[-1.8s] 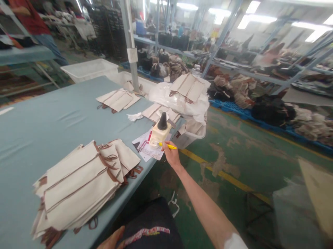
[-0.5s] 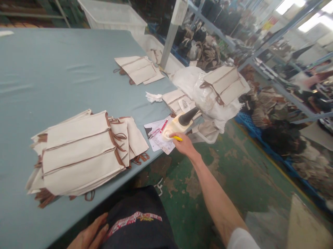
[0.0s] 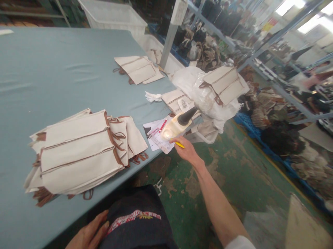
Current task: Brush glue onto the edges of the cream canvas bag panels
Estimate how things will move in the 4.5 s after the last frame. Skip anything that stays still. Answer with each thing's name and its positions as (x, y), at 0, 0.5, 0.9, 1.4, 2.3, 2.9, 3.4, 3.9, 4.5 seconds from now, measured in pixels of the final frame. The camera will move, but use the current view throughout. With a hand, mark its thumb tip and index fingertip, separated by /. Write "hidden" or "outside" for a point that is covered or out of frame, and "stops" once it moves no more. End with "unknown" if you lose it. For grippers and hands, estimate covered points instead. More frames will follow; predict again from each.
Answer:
yellow-handled glue brush: (177, 144) (181, 144) (182, 149) (189, 175) (178, 235) (197, 222) outside outside hidden
cream canvas bag with brown trim: (78, 153) (78, 153) (78, 153) (78, 153) (76, 164) (10, 177) hidden hidden outside
left hand: (104, 223)/(111, 215) (107, 221)/(113, 213) (107, 222)/(113, 215) (50, 210)/(53, 226) (107, 157)/(117, 152) (24, 157)/(13, 165) unknown
right hand: (177, 146)/(170, 143) (178, 146)/(175, 143) (178, 142)/(177, 143) (187, 168)/(187, 167) (187, 242)/(181, 236) (205, 225)/(196, 218) outside outside unknown

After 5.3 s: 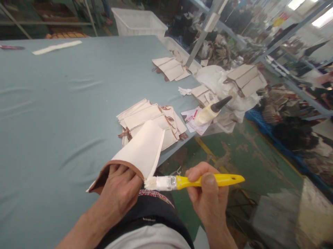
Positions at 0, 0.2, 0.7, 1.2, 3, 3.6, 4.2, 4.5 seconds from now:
yellow-handled glue brush: (194, 181) (200, 178) (195, 183) (198, 176) (197, 139) (210, 121) (188, 125) (186, 133)
cream canvas bag with brown trim: (136, 154) (138, 155) (139, 156) (141, 157) (144, 142) (162, 147) (158, 147) (154, 153)
left hand: (132, 177)/(145, 177) (135, 178)/(146, 179) (136, 180)/(146, 181) (137, 182)/(147, 184) (127, 155)/(130, 157) (151, 148)/(152, 157) (149, 146)/(148, 156) (142, 149)/(146, 158)
right hand: (208, 169)/(188, 181) (210, 171)/(191, 182) (203, 167)/(189, 181) (205, 166)/(190, 182) (216, 123)/(187, 143) (225, 104)/(197, 125) (204, 108)/(185, 129) (200, 117)/(182, 136)

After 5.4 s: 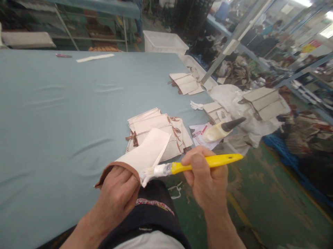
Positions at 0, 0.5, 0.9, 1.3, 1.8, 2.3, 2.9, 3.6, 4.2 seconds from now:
yellow-handled glue brush: (190, 165) (222, 159) (189, 151) (219, 157) (225, 173) (211, 185) (180, 129) (106, 181) (114, 191)
cream canvas bag with brown trim: (143, 156) (147, 154) (154, 164) (160, 163) (167, 167) (177, 160) (155, 167) (84, 194) (86, 183)
left hand: (135, 177)/(142, 187) (132, 162)/(131, 178) (138, 161)/(138, 168) (146, 163)/(145, 168) (158, 169)/(155, 166) (164, 171)/(161, 162) (131, 178)/(136, 179) (71, 215)/(74, 233) (74, 206)/(72, 226)
right hand: (191, 149)/(182, 167) (242, 146)/(212, 160) (208, 137)/(181, 152) (236, 146)/(205, 153) (247, 174)/(211, 169) (222, 186)/(197, 182) (174, 123)/(166, 127) (111, 165)/(110, 179) (105, 190)/(105, 202)

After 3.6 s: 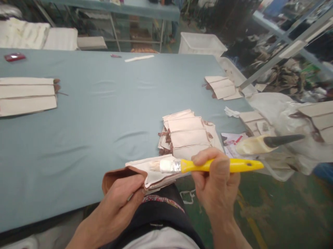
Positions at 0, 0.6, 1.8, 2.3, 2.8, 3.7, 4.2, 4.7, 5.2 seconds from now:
yellow-handled glue brush: (204, 166) (206, 176) (215, 178) (210, 174) (207, 180) (192, 147) (234, 211) (248, 237) (231, 218)
cream canvas bag with brown trim: (148, 173) (151, 163) (160, 178) (163, 183) (163, 187) (162, 180) (151, 205) (152, 186) (152, 198)
left hand: (142, 187)/(144, 201) (145, 180)/(146, 195) (148, 169)/(150, 173) (154, 178)/(148, 186) (153, 183)/(153, 184) (141, 186)/(144, 192) (141, 210)/(134, 236) (143, 212)/(148, 220) (139, 213)/(150, 210)
right hand: (221, 153)/(197, 165) (206, 173)/(189, 183) (246, 178)/(206, 185) (211, 180)/(190, 172) (202, 171)/(184, 171) (188, 141)/(179, 143) (269, 205)/(217, 201) (249, 231)/(216, 223) (230, 209)/(208, 216)

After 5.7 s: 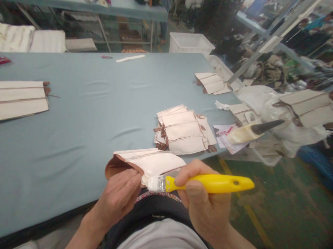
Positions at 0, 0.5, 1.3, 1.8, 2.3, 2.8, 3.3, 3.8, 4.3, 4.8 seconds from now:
yellow-handled glue brush: (195, 183) (225, 152) (201, 145) (179, 126) (186, 119) (187, 125) (196, 118) (199, 171) (190, 192) (192, 174)
cream canvas bag with brown trim: (148, 166) (171, 172) (172, 174) (165, 169) (165, 170) (169, 158) (159, 159) (150, 153) (151, 151) (151, 148)
left hand: (139, 180)/(150, 179) (154, 158)/(153, 173) (158, 156)/(158, 165) (155, 155)/(149, 163) (149, 155)/(145, 164) (147, 151)/(155, 157) (148, 162)/(151, 172) (138, 172)/(144, 189) (139, 169)/(146, 186) (141, 164)/(148, 178)
right hand: (182, 175)/(174, 184) (248, 138)/(214, 153) (192, 140)/(185, 146) (171, 117)/(172, 131) (191, 104)/(180, 122) (184, 120)/(177, 126) (195, 111)/(185, 119) (184, 164)/(178, 175) (181, 178)/(175, 191) (184, 165)/(176, 179)

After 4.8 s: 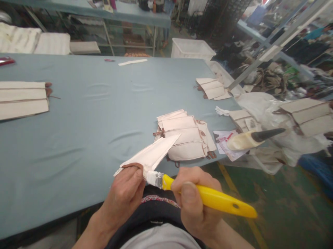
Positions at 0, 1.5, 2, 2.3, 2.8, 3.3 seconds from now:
yellow-handled glue brush: (190, 191) (191, 144) (189, 153) (193, 175) (249, 163) (209, 166)
cream canvas bag with brown trim: (149, 156) hidden (169, 178) (171, 185) (167, 160) (159, 150)
right hand: (181, 181)/(173, 194) (181, 134)/(175, 143) (174, 147)/(172, 158) (185, 181)/(180, 179) (247, 161)/(221, 165) (199, 161)/(196, 171)

